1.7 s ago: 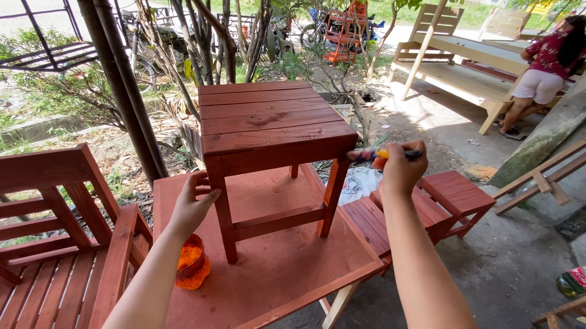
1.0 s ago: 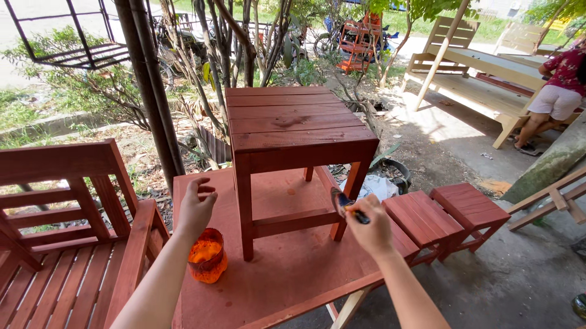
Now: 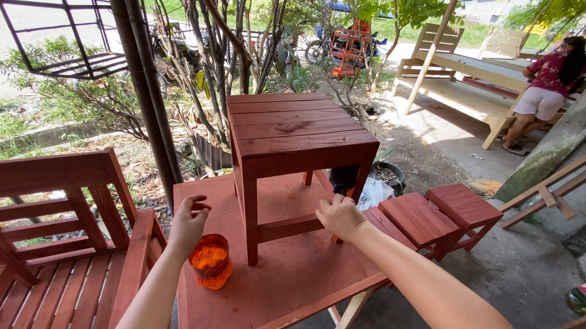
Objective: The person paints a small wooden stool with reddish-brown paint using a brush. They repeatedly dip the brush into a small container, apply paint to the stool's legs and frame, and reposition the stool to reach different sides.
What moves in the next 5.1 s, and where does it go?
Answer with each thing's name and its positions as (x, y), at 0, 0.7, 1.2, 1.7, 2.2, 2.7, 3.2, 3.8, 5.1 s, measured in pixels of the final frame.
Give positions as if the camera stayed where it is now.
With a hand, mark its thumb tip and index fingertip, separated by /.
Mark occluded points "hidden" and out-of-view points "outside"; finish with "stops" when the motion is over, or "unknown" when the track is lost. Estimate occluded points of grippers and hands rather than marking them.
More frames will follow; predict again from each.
small reddish-brown wooden stool: (299, 164) (299, 164) (299, 164) (299, 164) (299, 164) (299, 164) (302, 164) (294, 148) (294, 145)
paintbrush with yellow and black handle: (342, 190) (341, 194) (330, 217) (286, 220) (306, 222) (291, 238) (314, 230) (283, 200) (275, 211)
left hand: (206, 209)/(204, 198) (208, 209)/(209, 199) (189, 216)/(190, 207) (204, 210)/(205, 201) (203, 210)/(203, 200) (241, 216)/(238, 207) (245, 208)/(240, 203) (237, 159)/(235, 167) (238, 150)/(237, 156)
right hand: (329, 214)/(332, 214) (325, 213)/(328, 212) (322, 234)/(322, 229) (284, 227)/(287, 224) (314, 219)/(312, 220) (298, 242)/(306, 238) (330, 220)/(326, 224) (286, 204)/(288, 203) (275, 218)/(274, 220)

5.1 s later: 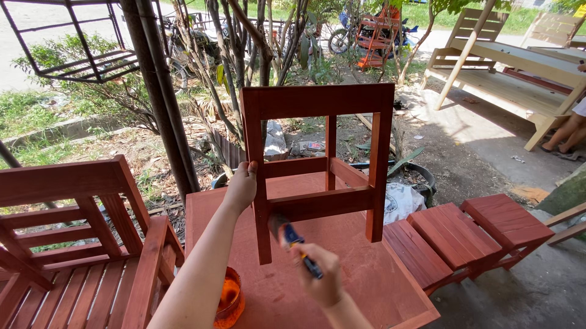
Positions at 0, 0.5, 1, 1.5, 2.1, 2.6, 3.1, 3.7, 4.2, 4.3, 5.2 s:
paintbrush with yellow and black handle: (294, 243) (392, 220) (308, 223) (398, 212) (303, 220) (372, 203) (305, 215) (337, 216) (313, 222) (351, 217) (302, 222)
right hand: (294, 252)/(293, 253) (391, 220)/(394, 222) (308, 229)/(305, 229) (398, 213)/(402, 213) (304, 226)/(301, 224) (364, 207)/(368, 207) (309, 222)/(307, 215) (329, 221)/(336, 220) (315, 227)/(313, 227) (358, 221)/(359, 218) (305, 226)/(303, 227)

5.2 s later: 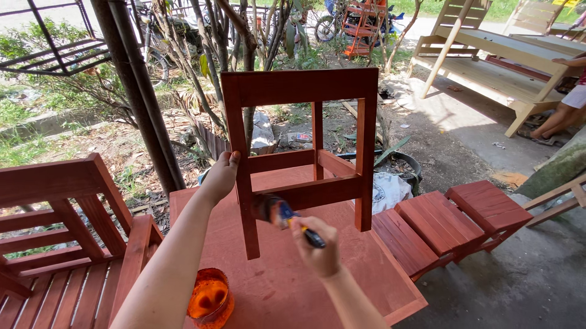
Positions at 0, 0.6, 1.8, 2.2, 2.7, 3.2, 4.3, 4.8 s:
small reddish-brown wooden stool: (301, 154) (301, 152) (302, 147) (303, 147) (302, 141) (299, 135) (308, 161) (311, 178)
paintbrush with yellow and black handle: (289, 219) (349, 203) (320, 209) (259, 230) (257, 232) (267, 231) (411, 222) (382, 246)
left hand: (238, 153)/(235, 162) (238, 152)/(237, 162) (241, 147)/(240, 156) (242, 147)/(241, 155) (243, 139)/(242, 149) (241, 131)/(241, 142) (238, 189)/(235, 193) (237, 227)/(236, 218)
right hand: (292, 223)/(291, 225) (342, 209)/(346, 207) (310, 215)/(316, 209) (259, 234)/(256, 236) (261, 249)/(259, 242) (270, 251)/(272, 243) (426, 214)/(424, 215) (379, 246)/(383, 247)

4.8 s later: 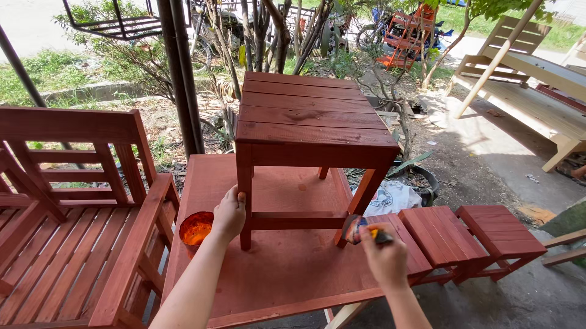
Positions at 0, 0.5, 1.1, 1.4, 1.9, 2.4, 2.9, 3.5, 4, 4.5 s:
paintbrush with yellow and black handle: (366, 231) (345, 214) (350, 196) (306, 213) (260, 224) (279, 176) (253, 201) (253, 249) (268, 189) (255, 222)
left hand: (241, 193)/(242, 186) (216, 194)/(213, 169) (207, 196)/(207, 172) (204, 198)/(203, 179) (196, 202)/(197, 186) (181, 205)/(183, 188) (165, 214)/(168, 198) (161, 231)/(167, 214) (155, 222)/(161, 205) (158, 232)/(165, 214)
right hand: (363, 230)/(367, 233) (341, 235)/(340, 214) (344, 208)/(345, 205) (341, 211)/(324, 214) (279, 225)/(278, 222) (290, 203)/(288, 188) (256, 224)/(257, 215) (253, 267)/(255, 256) (270, 201)/(273, 194) (257, 247)/(258, 236)

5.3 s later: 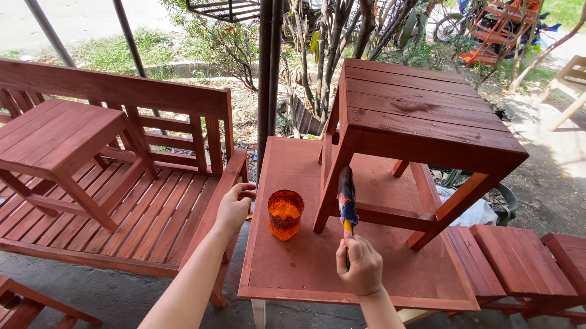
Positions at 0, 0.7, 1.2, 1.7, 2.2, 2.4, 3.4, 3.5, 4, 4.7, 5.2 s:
paintbrush with yellow and black handle: (347, 218) (346, 216) (367, 181) (377, 186) (345, 200) (336, 219) (371, 163) (388, 144) (341, 215) (324, 249) (335, 214)
left hand: (248, 202)/(255, 187) (247, 194)/(253, 182) (253, 182)/(261, 170) (255, 191)/(264, 179) (253, 196)/(261, 185) (252, 204)/(260, 193) (249, 185)/(256, 174) (249, 189)/(257, 177) (248, 202)/(255, 192) (251, 203)/(259, 193) (246, 199)/(253, 188)
right hand: (343, 241)/(346, 238) (348, 231)/(351, 228) (369, 210)/(375, 199) (404, 214)/(393, 200) (345, 215)/(338, 223) (336, 233)/(332, 243) (375, 171)/(362, 181) (393, 160)/(378, 170) (342, 229)/(333, 237) (323, 252)/(319, 256) (336, 215)/(333, 222)

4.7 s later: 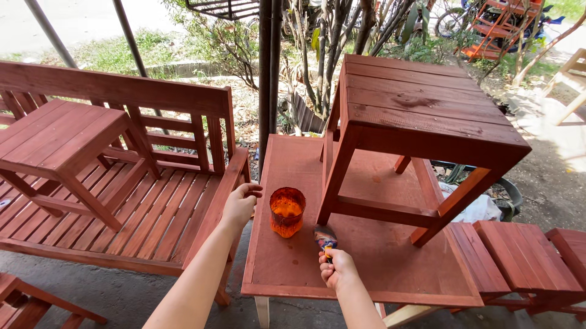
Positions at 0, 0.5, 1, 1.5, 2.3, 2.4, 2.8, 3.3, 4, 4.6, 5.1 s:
paintbrush with yellow and black handle: (327, 247) (338, 211) (360, 163) (444, 154) (347, 165) (324, 165) (461, 179) (489, 180) (353, 226) (469, 253) (436, 207)
left hand: (253, 200)/(261, 191) (248, 196)/(255, 186) (256, 191)/(265, 179) (272, 178)/(280, 165) (273, 176)/(281, 161) (264, 175)/(272, 161) (273, 176)/(281, 162) (272, 181)/(280, 167) (256, 195)/(265, 183) (285, 202)/(293, 190) (282, 198)/(291, 186)
right hand: (326, 249)/(322, 253) (339, 212)/(335, 219) (361, 176)/(351, 184) (448, 170)/(451, 175) (345, 189)/(351, 195) (327, 184)/(335, 189) (468, 198)/(473, 204) (481, 199)/(484, 209) (358, 241)/(364, 243) (465, 266)/(474, 272) (442, 221)/(443, 219)

